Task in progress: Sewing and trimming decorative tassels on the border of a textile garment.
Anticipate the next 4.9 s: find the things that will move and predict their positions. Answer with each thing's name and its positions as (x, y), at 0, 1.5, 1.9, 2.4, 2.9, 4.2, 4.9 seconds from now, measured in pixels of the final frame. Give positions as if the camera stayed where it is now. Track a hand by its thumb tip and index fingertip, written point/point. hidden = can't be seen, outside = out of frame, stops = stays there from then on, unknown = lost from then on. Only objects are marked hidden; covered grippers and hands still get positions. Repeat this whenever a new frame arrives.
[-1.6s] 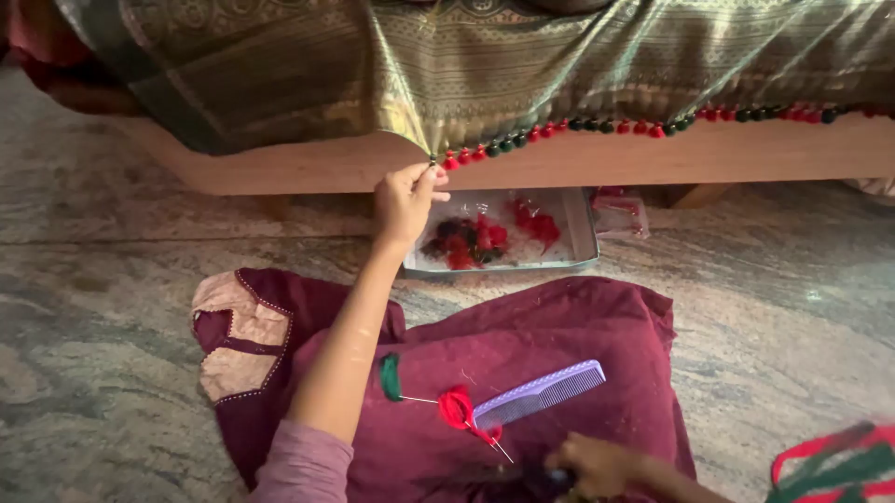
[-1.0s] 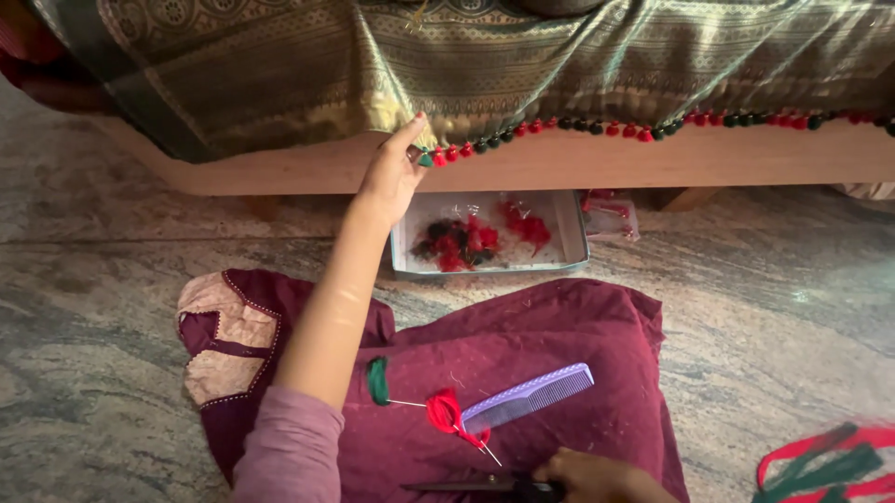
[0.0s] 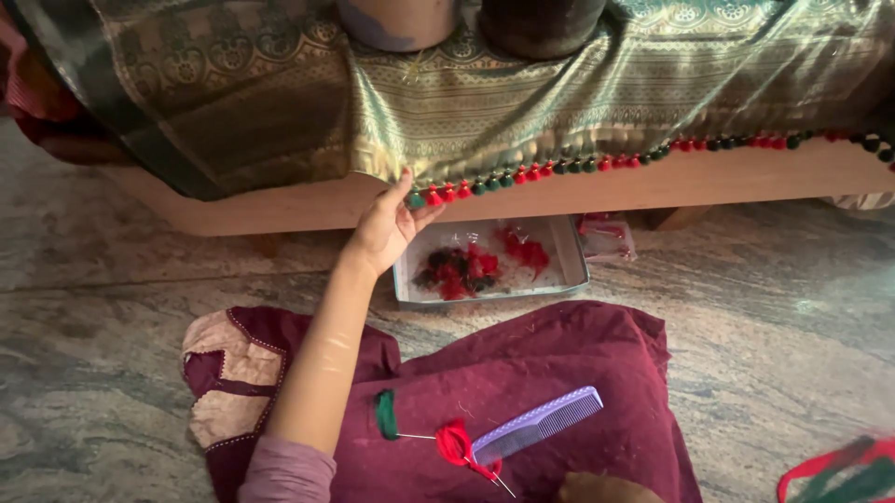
left hand: (402, 174)/(420, 173) (424, 189)/(424, 213) (418, 196)/(431, 200) (414, 180)/(445, 181) (393, 163)/(447, 177) (431, 197)/(435, 197) (431, 196)/(437, 195)

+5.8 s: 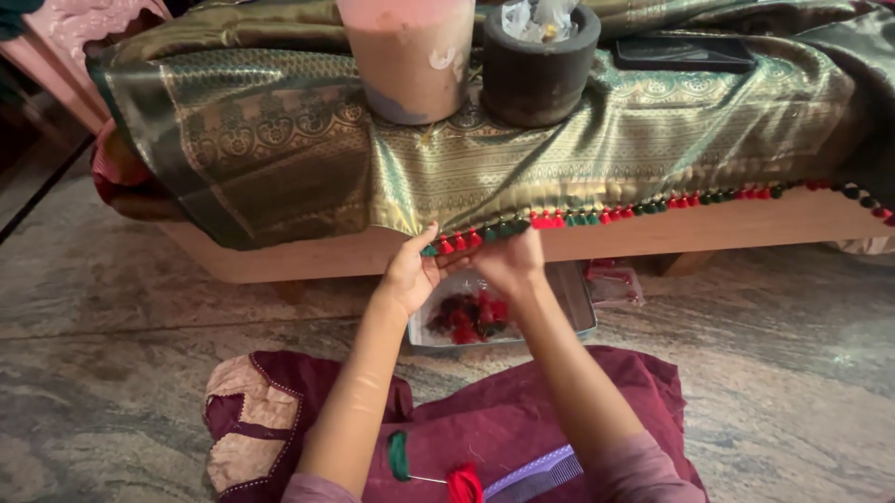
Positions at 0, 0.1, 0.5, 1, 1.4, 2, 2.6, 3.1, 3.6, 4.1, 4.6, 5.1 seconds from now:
green and gold saree with tassels: (459, 159) (458, 160) (458, 158) (457, 153) (456, 159) (448, 159) (434, 156) (461, 154) (468, 150) (465, 151) (463, 151) (448, 174)
left hand: (434, 225)/(457, 227) (435, 226)/(459, 227) (432, 225)/(455, 229) (425, 217)/(445, 223) (419, 223)/(435, 228) (415, 220)/(431, 225) (412, 209)/(420, 208) (438, 210)/(477, 205) (477, 207)/(515, 210) (494, 203)/(541, 206) (527, 202)/(557, 211) (531, 298)/(543, 291)
right hand: (518, 196)/(485, 200) (549, 187)/(535, 196) (646, 177)/(624, 156) (787, 184)/(755, 137) (889, 200)/(832, 139) outside (808, 253)/(782, 211) (688, 225)/(648, 202) (694, 216)/(653, 201) (705, 209)/(662, 185) (723, 204)/(677, 190) (643, 267)/(618, 270)

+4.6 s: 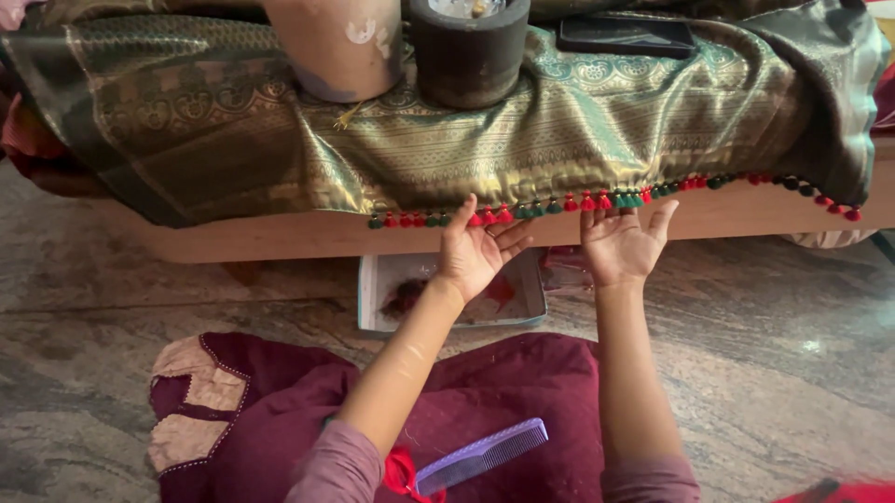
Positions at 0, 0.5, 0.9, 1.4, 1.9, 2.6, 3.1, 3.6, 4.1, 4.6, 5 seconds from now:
green and gold saree with tassels: (397, 142) (376, 165) stops
green thread bundle on a needle: (327, 435) (327, 435) (327, 435) (327, 435) (327, 435) (327, 435) (327, 435) (327, 435) (395, 385) (456, 370) (484, 394)
left hand: (468, 199)/(503, 209) (479, 299)/(495, 291) (333, 404)/(364, 383) (270, 429)/(322, 395) (265, 417)/(311, 385) (263, 412)/(312, 390) (260, 438)/(308, 411) (274, 420)/(330, 396) (267, 422)/(324, 396) (362, 422)/(383, 420) outside
right hand: (678, 205)/(631, 189) (597, 269)/(573, 271) (535, 423)/(541, 409) (544, 427)/(546, 416) (544, 409)/(544, 402) (540, 408)/(541, 396) (528, 413)/(529, 398) (389, 454)/(391, 441) (422, 403)/(420, 400) (469, 389)/(464, 374) (491, 408)/(492, 400)

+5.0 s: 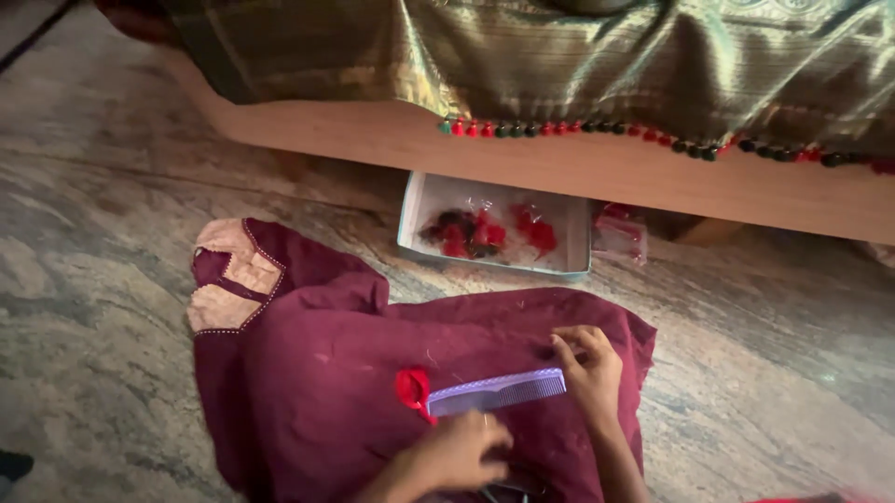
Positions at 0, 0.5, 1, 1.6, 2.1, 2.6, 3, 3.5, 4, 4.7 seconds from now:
black-handled scissors: (506, 489) (473, 466) (471, 447) (477, 450) (467, 440) (472, 452) (476, 463) (481, 478) stops
purple comb: (496, 391) (496, 391) (496, 391) (496, 391) (496, 391) (496, 391) (496, 391) (496, 391) (494, 400) (642, 359)
green thread bundle on a needle: (561, 322) (588, 361) (576, 344) (580, 343) (571, 336) (559, 330) (532, 316) (519, 309) (507, 302) (598, 328)
left hand: (498, 466)/(503, 443) (464, 465)/(472, 444) (461, 476)/(458, 468) (484, 473)/(476, 450) (477, 449)/(477, 438) unknown
right hand: (556, 339)/(558, 332) (560, 366)/(561, 356) (538, 370)/(531, 353) (536, 374)/(529, 359) (532, 374)/(525, 357) (524, 380)/(521, 364) (515, 351)/(513, 339) (481, 325)/(482, 316) (513, 381)/(509, 365) (631, 403)/(639, 393)

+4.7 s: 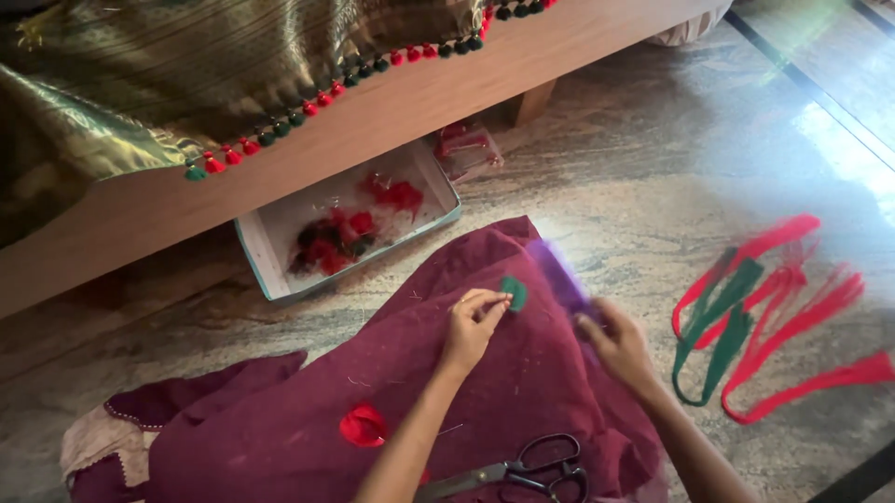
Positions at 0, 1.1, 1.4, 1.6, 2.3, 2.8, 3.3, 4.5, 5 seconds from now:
green and gold saree with tassels: (182, 73) (182, 73) (182, 73) (182, 73) (182, 73) (182, 73) (182, 73) (134, 56) (150, 57)
purple comb: (565, 284) (539, 290) (537, 291) (534, 307) (497, 404) stops
green thread bundle on a needle: (513, 292) (505, 304) (506, 304) (506, 307) (424, 312) (385, 310) (380, 280) hidden hidden
left hand: (504, 305)/(508, 295) (489, 329)/(492, 321) (491, 330)/(494, 323) (493, 330)/(496, 324) (418, 303)/(421, 296) (377, 298)/(379, 293) (367, 271)/(367, 262) (208, 167)/(225, 156) (272, 171)/(274, 167)
right hand: (578, 325)/(579, 312) (577, 325)/(567, 302) (579, 324)/(571, 306) (583, 328)/(573, 311) (503, 31)/(500, 18) outside (362, 254)/(354, 241) unknown

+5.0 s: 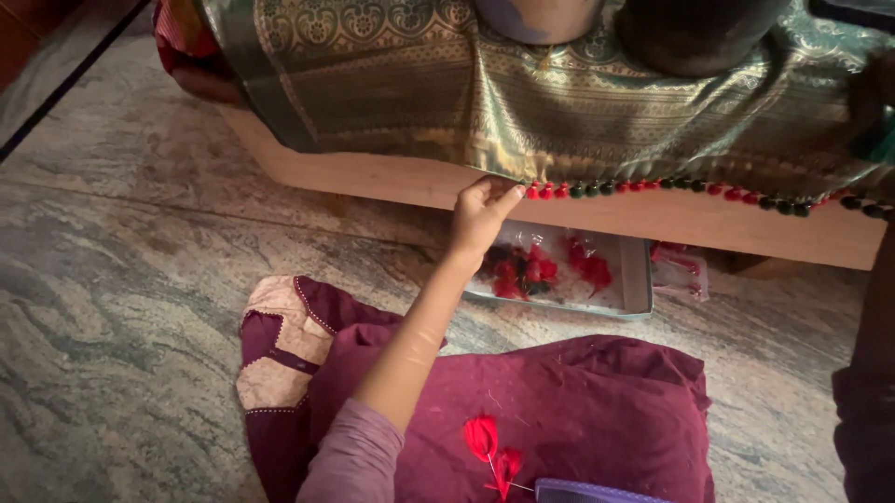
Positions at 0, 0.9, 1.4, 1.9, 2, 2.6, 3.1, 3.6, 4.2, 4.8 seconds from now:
green and gold saree with tassels: (559, 101) (565, 104) (562, 101) (561, 105) (559, 104) (561, 102) (560, 113) (570, 119) stops
green thread bundle on a needle: hidden hidden (492, 255) (491, 234) (491, 232) (493, 230) (495, 234) (496, 236) (505, 240) (510, 237)
left hand: (519, 190)/(521, 187) (500, 177)/(504, 170) (496, 178)/(501, 188) (493, 172)/(505, 177) (491, 171)/(502, 177) (493, 169)/(503, 174) (497, 171)/(508, 173) (503, 168)/(513, 177) stops

